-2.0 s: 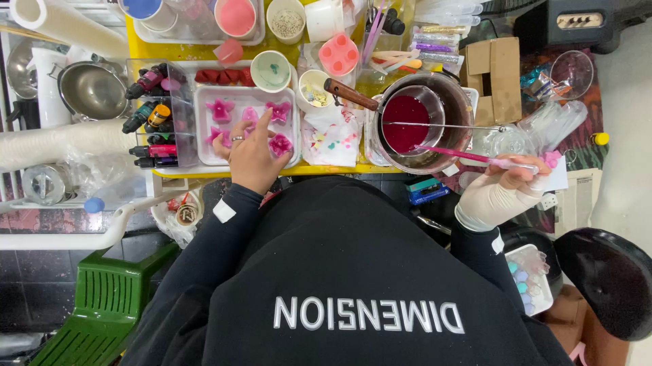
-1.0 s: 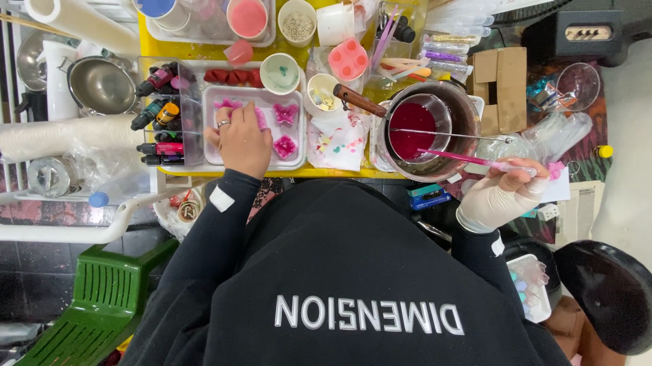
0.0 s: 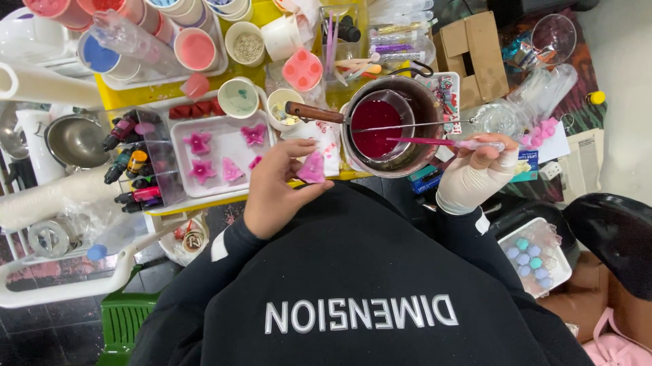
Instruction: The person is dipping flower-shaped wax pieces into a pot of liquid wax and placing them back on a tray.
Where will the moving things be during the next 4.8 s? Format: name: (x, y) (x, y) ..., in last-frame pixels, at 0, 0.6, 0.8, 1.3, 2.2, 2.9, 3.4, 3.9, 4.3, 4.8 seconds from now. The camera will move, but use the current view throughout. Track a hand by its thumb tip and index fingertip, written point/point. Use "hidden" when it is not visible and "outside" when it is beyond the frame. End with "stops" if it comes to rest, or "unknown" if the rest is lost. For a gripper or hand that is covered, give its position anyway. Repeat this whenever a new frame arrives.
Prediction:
plastic pipette with pink wax: (446, 142) (463, 150) (464, 148) (448, 171) (436, 171) (438, 173) (446, 167) (446, 174) stops
pink triangular wax flower: (312, 169) (351, 160) (360, 162) (368, 165) (363, 170) stops
left hand: (327, 185)/(313, 150) (358, 177)/(358, 138) (365, 178)/(362, 140) (372, 184)/(370, 144) (369, 190)/(367, 150) stops
right hand: (487, 154)/(485, 142) (516, 168)/(507, 152) (518, 165)/(509, 150) (501, 199)/(490, 173) (491, 194)/(477, 170) (493, 197)/(479, 173) (508, 197)/(498, 169) (508, 203)/(497, 177) (500, 203)/(489, 177) (501, 206)/(492, 178)

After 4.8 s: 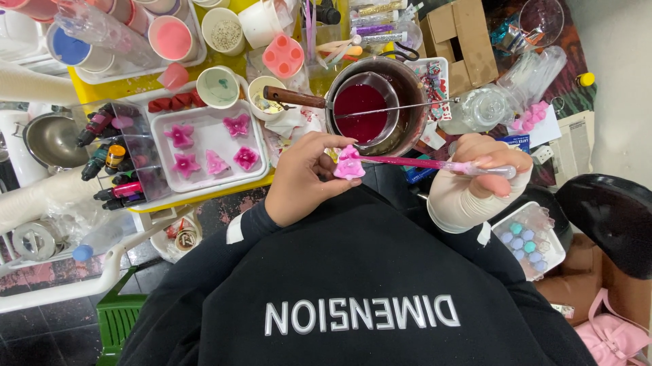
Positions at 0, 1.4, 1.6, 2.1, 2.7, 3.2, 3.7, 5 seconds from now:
plastic pipette with pink wax: (435, 165) (423, 165) (423, 165) (430, 159) (445, 152) (442, 164) (439, 162) (433, 157)
right hand: (497, 193)/(487, 165) (488, 184)/(467, 160) (487, 182)/(467, 161) (497, 178)/(479, 155) (520, 175)/(501, 150) (506, 186)/(492, 163) (505, 185)/(488, 161) (494, 179)/(476, 153)

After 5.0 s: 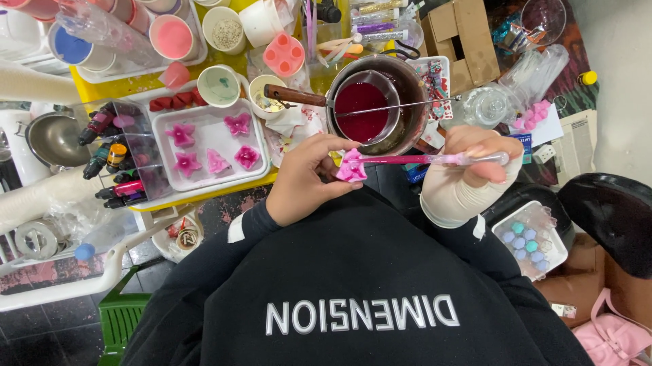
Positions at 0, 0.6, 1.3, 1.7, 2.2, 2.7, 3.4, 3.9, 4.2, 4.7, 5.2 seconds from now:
plastic pipette with pink wax: (431, 159) (422, 164) (416, 165) (420, 164) (417, 159) (421, 161) (452, 148) (419, 160) (416, 159) (436, 159) (446, 153)
right hand: (492, 180)/(474, 155) (470, 178)/(461, 157) (466, 182)/(452, 156) (471, 178)/(458, 156) (472, 170)/(458, 150) (474, 175)/(459, 154) (530, 167)/(498, 148) (477, 173)/(459, 152) (474, 173)/(457, 151) (505, 176)/(471, 157) (524, 163)/(491, 151)

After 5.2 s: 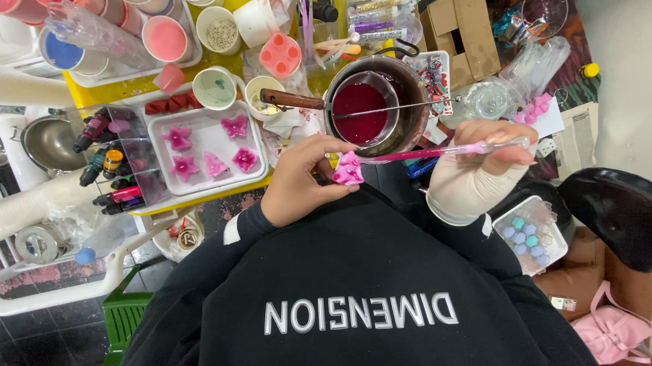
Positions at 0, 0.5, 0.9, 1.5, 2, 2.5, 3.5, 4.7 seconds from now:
plastic pipette with pink wax: (444, 151) (436, 147) (432, 145) (433, 146) (438, 150) (451, 135) (453, 127) (455, 131)
pink triangular wax flower: (347, 170) (347, 173) (346, 172) (347, 172) (348, 172) (361, 159) (360, 154) (361, 152)
left hand: (353, 190)/(354, 148) (353, 194)/(352, 152) (352, 193)/(350, 151) (352, 191)/(351, 151) (352, 192)/(351, 150) (366, 175)/(361, 140) (362, 173)/(362, 107) (362, 172)/(354, 98)
right hand: (523, 161)/(490, 149) (503, 160)/(481, 139) (499, 158)/(480, 137) (499, 160)/(476, 143) (509, 163)/(483, 143) (526, 148)/(496, 136) (524, 134)/(498, 126) (526, 140)/(497, 131)

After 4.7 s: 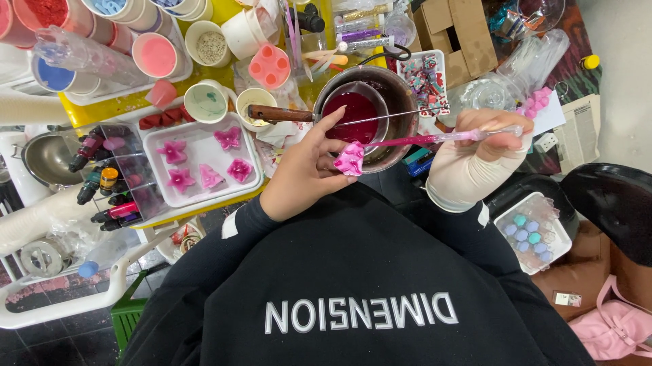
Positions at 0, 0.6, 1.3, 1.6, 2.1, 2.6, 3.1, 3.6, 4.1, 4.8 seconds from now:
plastic pipette with pink wax: (441, 137) (447, 149) (431, 150) (430, 151) (432, 152) (435, 158) (440, 161) (432, 165) (426, 137) (406, 135)
pink triangular wax flower: (349, 160) (348, 157) (348, 155) (348, 156) (349, 158) (347, 157) (346, 157) (347, 154) (348, 165) (349, 179)
left hand: (351, 180)/(340, 106) (352, 175)/(336, 106) (356, 173)/(337, 109) (354, 173)/(337, 109) (355, 175)/(339, 111) (354, 176)/(338, 110) (353, 175)/(336, 110) (354, 172)/(332, 108) (350, 185)/(337, 110) (343, 199)/(344, 116)
right hand: (511, 146)/(484, 136) (519, 164)/(500, 145) (484, 174)/(477, 154) (481, 172)/(476, 154) (484, 176)/(478, 153) (491, 184)/(482, 158) (501, 189)/(488, 163) (493, 191)/(481, 165) (488, 123)/(467, 127) (455, 102)/(433, 115)

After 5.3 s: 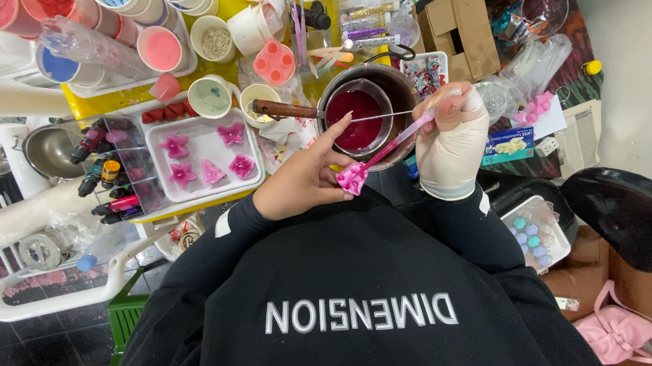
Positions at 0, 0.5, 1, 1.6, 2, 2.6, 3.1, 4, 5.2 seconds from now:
plastic pipette with pink wax: (410, 131) (417, 122) (439, 137) (435, 144) (442, 147) (432, 140) stops
pink triangular wax flower: (351, 178) (352, 179) (351, 166) (354, 158) (352, 157) (349, 152) stops
left hand: (346, 199)/(345, 112) (347, 198)/(345, 111) (348, 185)/(337, 101) (354, 178)/(338, 96) (352, 177)/(338, 98) (355, 168)/(330, 99) stops
right hand: (457, 102)/(440, 107) (467, 90)/(449, 99) (510, 120)/(483, 125) (492, 138)/(471, 134) (511, 143)/(480, 141) (499, 139)/(473, 136) (509, 138)/(479, 135) (502, 141)/(477, 132) (505, 143)/(474, 134)

